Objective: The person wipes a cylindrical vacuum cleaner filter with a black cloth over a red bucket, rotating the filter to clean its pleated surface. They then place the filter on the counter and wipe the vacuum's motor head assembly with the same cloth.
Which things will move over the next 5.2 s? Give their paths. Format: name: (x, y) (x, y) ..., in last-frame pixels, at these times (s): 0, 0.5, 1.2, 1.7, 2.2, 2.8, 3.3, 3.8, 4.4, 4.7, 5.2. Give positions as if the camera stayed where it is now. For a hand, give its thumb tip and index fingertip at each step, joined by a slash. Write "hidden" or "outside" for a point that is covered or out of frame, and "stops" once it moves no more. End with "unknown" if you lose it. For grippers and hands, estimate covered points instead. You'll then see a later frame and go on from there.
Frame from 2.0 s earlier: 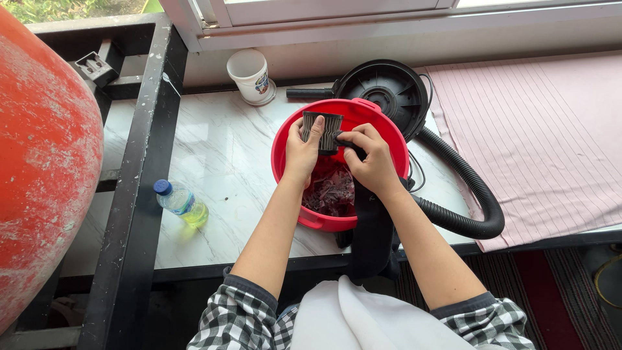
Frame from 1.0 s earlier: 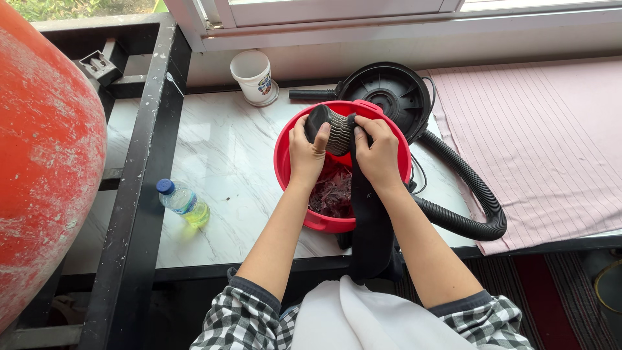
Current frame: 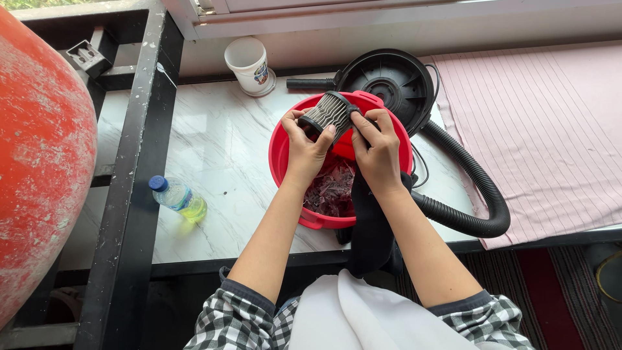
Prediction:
cylindrical pleated vacuum filter: (328, 117) (327, 117) (323, 117) (334, 126) (342, 129) (328, 121) (327, 131) (327, 121) (329, 127) (328, 127) (321, 128)
black cloth: (371, 216) (372, 218) (376, 209) (376, 202) (380, 194) (375, 200) (376, 201) (380, 198) (374, 207) (373, 219) (373, 217)
left hand: (332, 127)/(305, 113) (336, 125)/(305, 111) (332, 123)/(300, 110) (336, 156)/(333, 123) (337, 158)/(337, 127) (300, 110)/(312, 105) (306, 112)/(312, 106) (309, 112)/(301, 104) (328, 122)/(302, 116) (326, 123)/(302, 120) (325, 123)/(297, 118)
right hand: (353, 128)/(353, 113) (356, 132)/(354, 115) (362, 132)/(357, 123) (367, 116)/(365, 103) (381, 111)/(376, 101) (359, 117)/(362, 98) (356, 120)/(354, 106) (370, 120)/(376, 100) (363, 122)/(362, 106) (352, 141)/(344, 126) (340, 152)/(333, 144)

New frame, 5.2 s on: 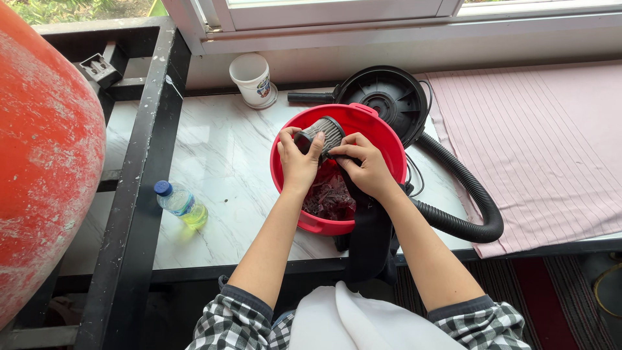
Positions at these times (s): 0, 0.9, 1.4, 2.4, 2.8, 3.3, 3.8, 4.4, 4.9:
cylindrical pleated vacuum filter: (321, 138) (323, 132) (322, 133) (327, 141) (323, 138) (341, 143) (338, 152) (333, 151) (335, 145)
black cloth: (370, 224) (368, 222) (368, 231) (369, 224) (370, 215) (371, 210) (372, 213) (370, 224) (374, 214)
left hand: (324, 133)/(297, 128) (316, 129)/(298, 130) (320, 128)/(299, 130) (324, 135)/(304, 136) (319, 131)/(299, 135) (341, 145)/(319, 139) (344, 145)/(326, 152) (343, 148)/(322, 157) (340, 138)/(316, 144)
right hand: (339, 161)/(332, 153) (358, 139)/(357, 128) (352, 151)/(344, 136) (345, 149)/(339, 142) (361, 141)/(356, 133) (354, 139)/(363, 123) (350, 147)/(357, 129) (348, 151)/(349, 142) (370, 134)/(370, 122)

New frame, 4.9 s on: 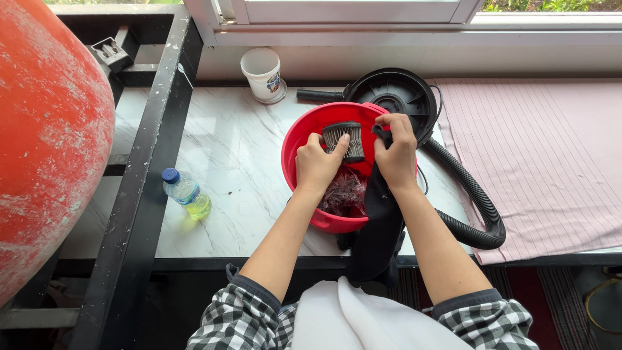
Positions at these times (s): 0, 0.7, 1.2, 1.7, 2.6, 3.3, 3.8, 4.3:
cylindrical pleated vacuum filter: (343, 143) (341, 141) (337, 139) (334, 136) (326, 129) (339, 133) stops
black cloth: (378, 214) (378, 215) (377, 223) (376, 225) (379, 217) (374, 232) stops
left hand: (349, 136)/(323, 142) (348, 136)/(327, 134) (344, 135)/(317, 129) (345, 137)/(316, 123) (336, 123)/(307, 113) (325, 121)/(326, 117) (319, 121)/(327, 128) (320, 127)/(322, 130)
right hand: (379, 135)/(380, 122) (354, 142)/(362, 133) (353, 162)/(351, 148) (349, 162)/(345, 151) (360, 144)/(370, 136) (346, 163)/(341, 146) (344, 168)/(340, 146) (347, 168)/(333, 148)

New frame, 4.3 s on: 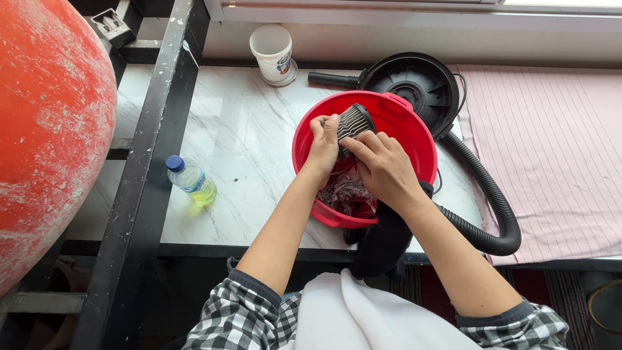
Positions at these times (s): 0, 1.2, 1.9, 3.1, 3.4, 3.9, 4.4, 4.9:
cylindrical pleated vacuum filter: (352, 127) (347, 128) (346, 128) (345, 128) (344, 129) (338, 127) (342, 127) (347, 130)
black cloth: (385, 231) (383, 231) (381, 230) (378, 222) (380, 222) (379, 211) (380, 215) (382, 226)
left hand: (332, 116)/(334, 119) (326, 120)/(327, 119) (331, 125)/(325, 122) (338, 129)/(327, 123) (336, 127)/(326, 123) (327, 124)/(317, 121) (334, 125)/(324, 121) (337, 127)/(328, 122)
right hand: (358, 162)/(345, 141) (348, 159)/(342, 145) (355, 155)/(347, 142) (355, 143)/(364, 138) (351, 152)/(352, 143) (377, 132)/(384, 130) (369, 134)/(375, 128) (352, 159)/(347, 148)

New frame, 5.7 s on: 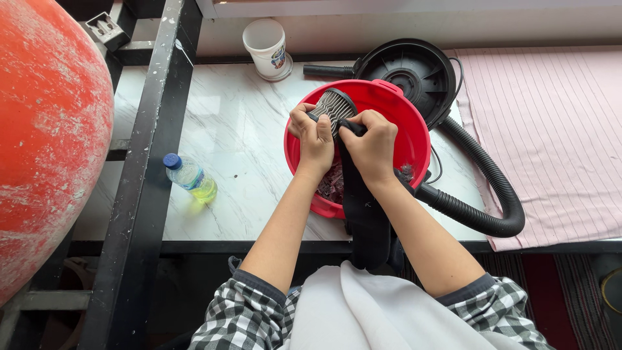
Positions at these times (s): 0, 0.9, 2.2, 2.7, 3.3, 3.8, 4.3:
cylindrical pleated vacuum filter: (332, 111) (336, 114) (330, 108) (330, 110) (328, 109) (360, 61) (342, 57)
black cloth: (365, 204) (373, 199) (358, 204) (377, 195) (405, 170) (394, 166) (429, 137)
left hand: (327, 115)/(313, 109) (332, 116)/(317, 111) (325, 118)/(313, 107) (321, 115)/(310, 107) (324, 107)/(309, 107) (321, 62)/(353, 60) (348, 68)/(317, 45)
right hand: (341, 124)/(351, 122) (372, 113)/(379, 114) (338, 132)/(343, 132) (379, 110)/(391, 107) (395, 72)/(406, 69) (380, 38)/(379, 37) (441, 6)/(443, 11)

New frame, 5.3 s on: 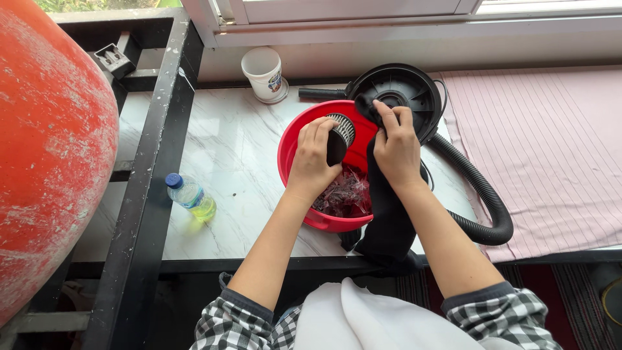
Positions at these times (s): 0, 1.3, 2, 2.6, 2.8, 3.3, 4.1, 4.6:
cylindrical pleated vacuum filter: (336, 137) (260, 216) stops
black cloth: (389, 204) (432, 196) (411, 192) (434, 179) (431, 196) (418, 216) (371, 225) (369, 232)
black vacuum motor head with red handle: (396, 98) (396, 98) (409, 89) outside (418, 49) (340, 103) (331, 93) (322, 104)
left hand: (338, 164)/(336, 124) (279, 218)/(240, 210) (238, 227)/(212, 216) (324, 57)/(345, 79) (315, 50)/(351, 60) (269, 110)/(297, 93) (272, 117)/(311, 99) (260, 132)/(289, 105)
right hand: (376, 135)/(364, 110) (461, 110)/(464, 117) (420, 106)/(429, 109) (469, 71)/(490, 71) (451, 104)/(475, 103) (415, 174)/(429, 148) (320, 154)/(307, 133) (362, 169)/(341, 152)

